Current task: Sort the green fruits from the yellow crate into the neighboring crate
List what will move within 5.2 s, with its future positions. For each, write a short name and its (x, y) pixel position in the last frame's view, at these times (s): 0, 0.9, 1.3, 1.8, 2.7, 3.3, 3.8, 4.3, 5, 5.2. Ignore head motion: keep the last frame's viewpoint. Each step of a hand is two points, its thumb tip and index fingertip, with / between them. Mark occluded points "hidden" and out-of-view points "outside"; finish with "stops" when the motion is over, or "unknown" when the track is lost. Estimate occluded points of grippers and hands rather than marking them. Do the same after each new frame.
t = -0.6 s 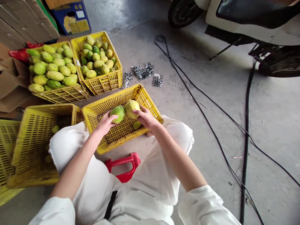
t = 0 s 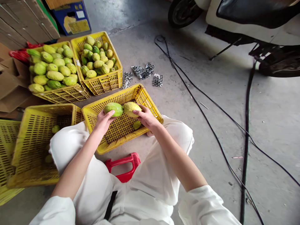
left hand: (115, 110)/(111, 107) (113, 106)/(113, 110) (115, 110)/(118, 111) (118, 114)/(115, 114) (115, 111)/(110, 110) (115, 110)/(113, 110) (117, 109)/(115, 110) (117, 112)/(114, 109) (115, 112)/(112, 108) (115, 112)/(112, 105)
right hand: (131, 111)/(133, 105) (128, 114)/(130, 107) (133, 107)/(133, 106) (134, 105)/(132, 102) (131, 111)/(133, 104) (129, 113)/(134, 104) (133, 106)/(137, 105) stops

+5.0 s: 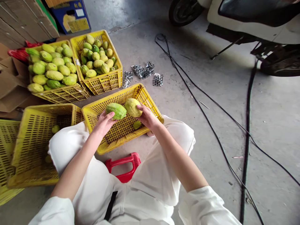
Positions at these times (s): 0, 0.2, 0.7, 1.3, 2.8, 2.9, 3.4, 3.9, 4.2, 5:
left hand: (115, 112)/(111, 108) (115, 112)/(112, 105) (114, 110)/(113, 107) (111, 106)/(112, 108) (117, 111)/(111, 109) (118, 112)/(112, 109) (116, 112)/(114, 111) stops
right hand: (135, 105)/(133, 104) (136, 106)/(135, 105) (134, 109)/(135, 105) (135, 109)/(134, 104) (136, 105)/(139, 107) (136, 105)/(139, 107) (133, 111)/(136, 106) (133, 109)/(133, 108) (134, 108)/(134, 107) (137, 111)/(135, 107)

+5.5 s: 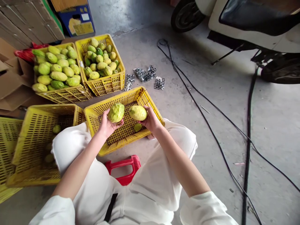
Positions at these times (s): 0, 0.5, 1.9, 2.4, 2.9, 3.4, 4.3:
green bumpy lemon: (116, 112) (102, 110) (93, 112) outside hidden hidden hidden
yellow lemon: (138, 113) (133, 126) hidden hidden hidden hidden hidden
left hand: (109, 108)/(118, 111) (97, 109)/(102, 109) (88, 111)/(92, 111) outside outside/(11, 168) (100, 114)/(96, 111) (115, 130)/(117, 124)
right hand: (141, 105)/(139, 108) (135, 121)/(134, 123) (128, 108)/(130, 108) (130, 134)/(129, 133) (131, 134)/(132, 129) (130, 135)/(129, 132) (139, 132)/(135, 129)

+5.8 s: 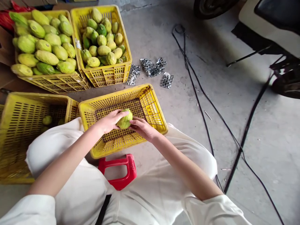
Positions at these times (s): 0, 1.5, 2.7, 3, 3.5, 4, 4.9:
yellow-green lemon: (124, 119) (113, 139) hidden hidden (105, 138) stops
left hand: (130, 112)/(129, 113) (113, 143)/(113, 136) (111, 132)/(111, 123) (112, 131)/(112, 122) (110, 127)/(110, 117) (106, 123)/(106, 115) (107, 123)/(107, 115)
right hand: (127, 122)/(125, 120) (123, 120)/(124, 115) (133, 135)/(135, 131) (127, 134)/(130, 130) (128, 135)/(128, 130) (130, 130)/(130, 125) (129, 129)/(130, 127)

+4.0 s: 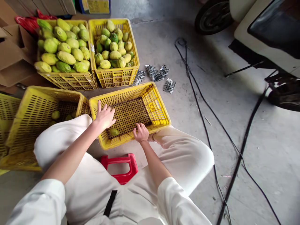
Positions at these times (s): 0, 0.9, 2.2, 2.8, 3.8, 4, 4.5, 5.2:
left hand: (115, 118)/(114, 110) (116, 118)/(116, 110) (109, 114)/(107, 107) (110, 115)/(109, 108) (117, 116)/(110, 118) (123, 100)/(124, 109) (94, 94)/(132, 97) (107, 100)/(122, 99)
right hand: (134, 128)/(134, 124) (134, 127)/(135, 125) (135, 128)/(136, 124) (134, 127)/(135, 123) (134, 127)/(135, 123) (134, 127)/(135, 123) (149, 116)/(131, 113) (141, 126)/(137, 123)

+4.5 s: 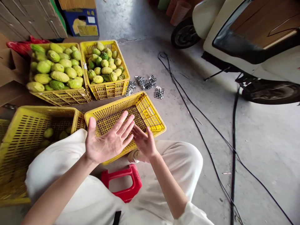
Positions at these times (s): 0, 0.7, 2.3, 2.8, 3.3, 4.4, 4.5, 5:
yellow-green lemon: (112, 144) (112, 144) hidden hidden (129, 122) (128, 121) (128, 122) (129, 118)
left hand: (92, 113)/(127, 110) (103, 115)/(118, 112) (79, 101)/(91, 98) (90, 98)/(96, 99) (124, 115)/(122, 119) (134, 130)/(123, 109) (132, 131)/(123, 109) (133, 120)/(123, 112)
right hand: (144, 126)/(127, 124) (138, 136)/(134, 133) unknown

